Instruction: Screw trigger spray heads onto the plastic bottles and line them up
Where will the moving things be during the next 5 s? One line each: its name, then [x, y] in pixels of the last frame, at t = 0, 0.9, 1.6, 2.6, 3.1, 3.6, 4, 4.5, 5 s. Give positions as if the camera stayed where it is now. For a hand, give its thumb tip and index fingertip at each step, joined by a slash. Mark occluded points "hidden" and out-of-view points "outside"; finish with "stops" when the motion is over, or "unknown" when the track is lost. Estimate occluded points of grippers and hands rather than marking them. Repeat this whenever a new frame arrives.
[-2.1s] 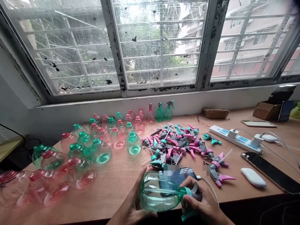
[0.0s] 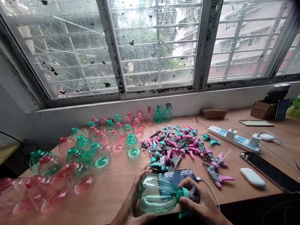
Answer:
left hand: [150, 215]/[145, 172] [151, 214]/[144, 172] [150, 222]/[144, 171] [151, 222]/[146, 172] [150, 217]/[146, 172] [149, 211]/[146, 173] [150, 217]/[147, 173] [149, 214]/[145, 175] [148, 211]/[143, 174]

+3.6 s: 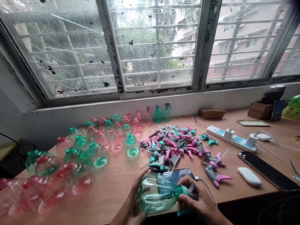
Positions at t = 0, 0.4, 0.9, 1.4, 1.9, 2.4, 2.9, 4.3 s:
green plastic bottle: [158, 194] [158, 194] [159, 193] [159, 194] [159, 198] [158, 208] [159, 205] [159, 203]
teal and grey trigger spray head: [189, 194] [190, 194] [191, 194] [190, 194] [192, 198] [192, 201] [192, 201] [191, 198]
left hand: [149, 210]/[145, 172] [149, 216]/[146, 172] [148, 214]/[145, 175] [147, 210]/[142, 173] outside/[141, 174] outside/[148, 185] outside/[148, 182] outside/[146, 181]
right hand: [179, 197]/[179, 189] [180, 198]/[179, 190] [180, 197]/[179, 189] [179, 197]/[179, 189] [180, 204]/[180, 195] [180, 210]/[180, 199] [180, 205]/[181, 196] [179, 202]/[181, 194]

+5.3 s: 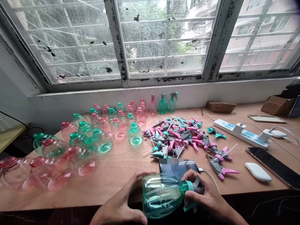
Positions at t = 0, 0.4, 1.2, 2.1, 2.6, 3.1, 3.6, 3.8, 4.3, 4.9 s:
green plastic bottle: [162, 196] [163, 192] [162, 190] [162, 190] [162, 189] [162, 188] [162, 187] [162, 188] stops
left hand: outside/[151, 175] outside/[149, 169] [148, 218]/[149, 170] [149, 208]/[152, 170] [148, 215]/[151, 170] [150, 210]/[152, 169] [148, 207]/[151, 168] [147, 215]/[147, 165] [148, 219]/[150, 168] [148, 215]/[151, 169]

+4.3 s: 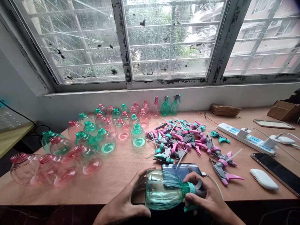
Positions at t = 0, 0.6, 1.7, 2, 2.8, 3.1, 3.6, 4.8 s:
left hand: [150, 220]/[152, 169] [150, 216]/[153, 170] [150, 220]/[155, 174] [147, 211]/[153, 174] [149, 215]/[152, 168] [149, 217]/[150, 165] [148, 216]/[152, 166] [150, 212]/[150, 167]

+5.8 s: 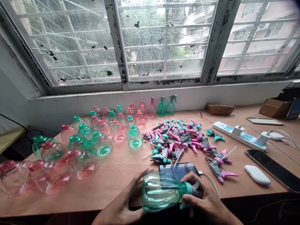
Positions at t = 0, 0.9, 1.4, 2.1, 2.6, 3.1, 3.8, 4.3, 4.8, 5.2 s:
green plastic bottle: [162, 191] [161, 190] [161, 191] [163, 200] [161, 200] [164, 200] [185, 109] [180, 108] stops
teal and grey trigger spray head: [195, 191] [194, 190] [194, 191] [196, 197] [198, 198] [200, 198] [191, 98] [183, 99] stops
left hand: [147, 214]/[148, 169] [146, 215]/[148, 169] [147, 215]/[148, 170] outside/[150, 183] outside/[146, 173] [143, 213]/[147, 198] [150, 197]/[142, 163] unknown
right hand: [182, 197]/[182, 185] [181, 196]/[181, 183] [181, 197]/[181, 185] [184, 192]/[184, 197] unknown

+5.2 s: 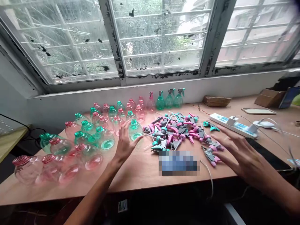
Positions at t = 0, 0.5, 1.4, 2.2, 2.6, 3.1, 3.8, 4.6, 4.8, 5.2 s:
green plastic bottle: [135, 131] [134, 146] [149, 163] [154, 167] [156, 165] [158, 169] [154, 172] [156, 172] stops
teal and grey trigger spray head: [211, 126] [211, 126] [216, 132] [186, 158] [186, 171] [187, 173] [184, 179] [185, 176] [184, 175] [185, 174]
left hand: [142, 135]/[133, 121] [139, 147]/[128, 134] [155, 171]/[145, 149] [157, 183]/[143, 151] [153, 177]/[141, 150] [154, 189]/[143, 150] [143, 179]/[147, 157] [151, 186]/[146, 154] [151, 190]/[143, 152] [151, 191]/[143, 152]
right hand: [218, 153]/[211, 137] [218, 136]/[214, 131] [212, 134]/[213, 122] [182, 160]/[181, 149] [177, 174]/[177, 167] [175, 178]/[176, 169] [175, 184]/[174, 175] [174, 182]/[175, 173] [174, 181]/[175, 172] [175, 179]/[175, 170]

